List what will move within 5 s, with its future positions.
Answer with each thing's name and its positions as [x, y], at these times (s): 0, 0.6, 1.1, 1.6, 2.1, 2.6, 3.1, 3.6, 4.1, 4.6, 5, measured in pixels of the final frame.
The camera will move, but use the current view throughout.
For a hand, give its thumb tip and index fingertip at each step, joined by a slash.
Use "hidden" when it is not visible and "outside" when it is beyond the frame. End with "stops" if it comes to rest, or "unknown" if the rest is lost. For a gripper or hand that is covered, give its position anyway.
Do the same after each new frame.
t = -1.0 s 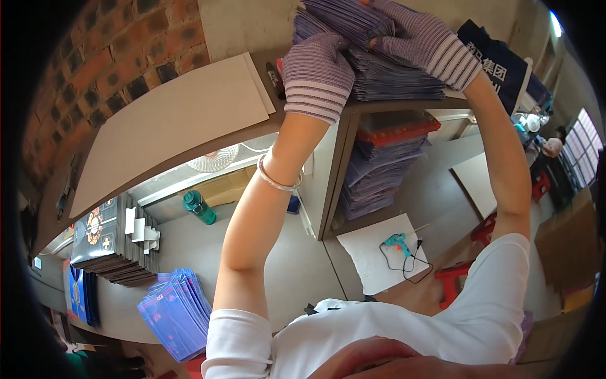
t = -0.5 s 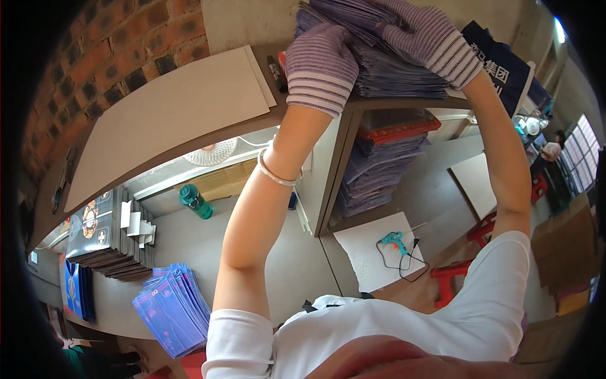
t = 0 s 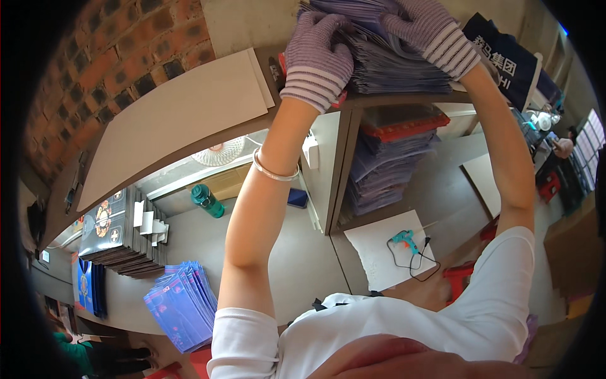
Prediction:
bundle of dark purple flat bags: [362, 14] [397, 22] hidden hidden hidden hidden hidden hidden hidden hidden hidden
stack of blue printed bags: [179, 309] [179, 309] [179, 309] [179, 309] [179, 309] [179, 309] [193, 302] [191, 302] [189, 307] [197, 301] [232, 299]
fanned stack of blue printed bags: hidden hidden hidden hidden hidden hidden hidden [177, 307] [170, 300] [178, 306] [190, 306]
left hand: [337, 45]/[346, 25] [308, 27]/[314, 11] outside/[319, 1] outside/[326, 3] [378, 27]/[361, 20] [260, 343]/[252, 336] [185, 311]/[173, 313] [198, 313]/[185, 306] [180, 302]/[168, 298] [201, 295]/[183, 290] [197, 293]/[187, 289]
right hand: [387, 18]/outside outside [450, 11]/[417, 2] [415, 27]/[396, 23] [388, 45]/[382, 42] [383, 184]/[381, 181] [224, 287]/[231, 282] [234, 291]/[239, 285] [239, 295]/[244, 287] [235, 286]/[245, 283] [270, 284]/[276, 282]

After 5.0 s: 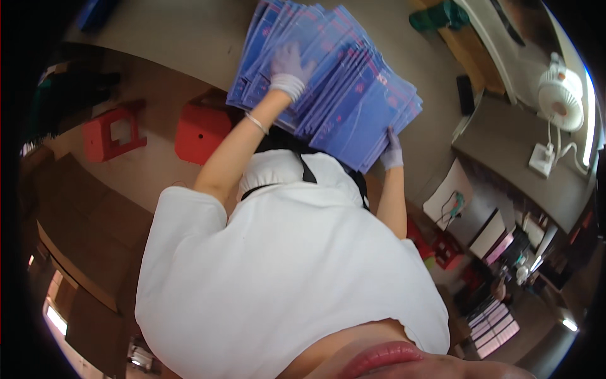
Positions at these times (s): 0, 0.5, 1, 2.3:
stack of blue printed bags: [365, 114] [360, 108] [392, 129] [411, 152]
fanned stack of blue printed bags: [282, 64] [277, 58] [293, 67] [302, 75]
left hand: [315, 61]/[299, 43] [324, 36]/[297, 30] [351, 95]/[317, 74] [377, 127]/[364, 114]
right hand: [389, 126]/[382, 122] [375, 113]/[370, 110] [392, 125]/[386, 120] [408, 139]/[410, 132]

